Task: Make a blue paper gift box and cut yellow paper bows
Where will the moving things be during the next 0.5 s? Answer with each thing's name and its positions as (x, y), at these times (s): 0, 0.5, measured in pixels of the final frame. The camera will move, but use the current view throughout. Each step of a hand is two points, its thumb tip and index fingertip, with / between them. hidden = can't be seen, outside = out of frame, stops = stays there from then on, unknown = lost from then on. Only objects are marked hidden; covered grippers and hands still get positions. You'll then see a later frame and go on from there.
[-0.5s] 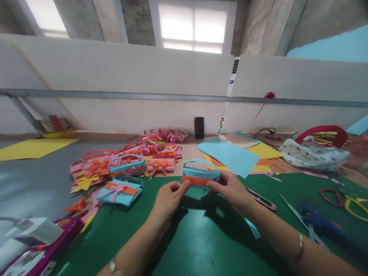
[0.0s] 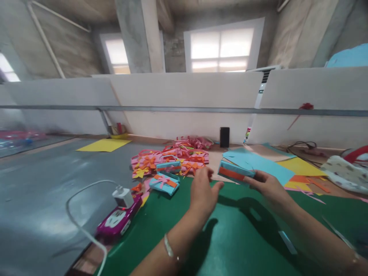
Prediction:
blue paper gift box with orange band: (236, 172) (194, 169)
left hand: (223, 183)/(219, 176) (176, 213)/(174, 189)
right hand: (243, 179)/(241, 178) (200, 168)/(200, 165)

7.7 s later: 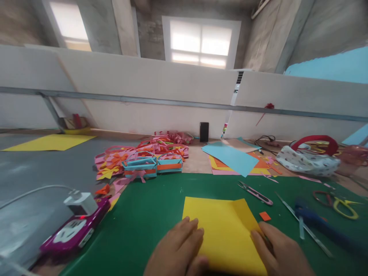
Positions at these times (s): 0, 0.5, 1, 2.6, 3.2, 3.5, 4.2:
yellow paper sheet: (223, 234) (222, 231) (218, 231) (233, 243) (208, 224) (208, 222) (211, 228)
left hand: (202, 260)/(199, 232) (207, 211)/(201, 201) (208, 203)/(204, 198) (188, 220)/(194, 226) (180, 199)/(184, 205) (189, 198)/(195, 200) (218, 211)/(221, 207)
right hand: (253, 233)/(260, 249) (251, 228)/(258, 243) (255, 231)/(257, 240) (250, 208)/(252, 219) (223, 194)/(223, 188) (225, 192)/(223, 187) (223, 193)/(218, 196)

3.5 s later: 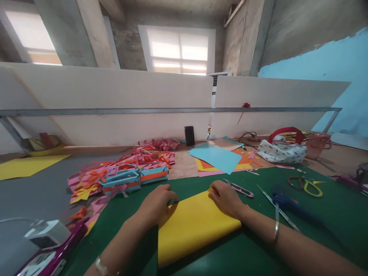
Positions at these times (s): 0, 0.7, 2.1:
left hand: (173, 205)/(180, 206) (204, 213)/(206, 208) outside
right hand: (211, 193)/(209, 188) (208, 195)/(205, 198) (209, 194)/(204, 194)

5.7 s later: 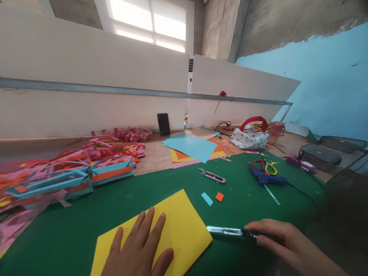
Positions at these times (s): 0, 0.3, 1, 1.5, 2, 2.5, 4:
yellow paper sheet: hidden (160, 236) (155, 238) (155, 239) (154, 241) (153, 242) (154, 236)
silver utility knife: (231, 232) (229, 237) (222, 233) (223, 236) (222, 239) (203, 260) outside
right hand: (256, 238)/(244, 232) (250, 236)/(241, 240) (239, 230)/(235, 235) (236, 228)/(246, 236) (235, 229)/(248, 240) (222, 255)/(222, 259) outside

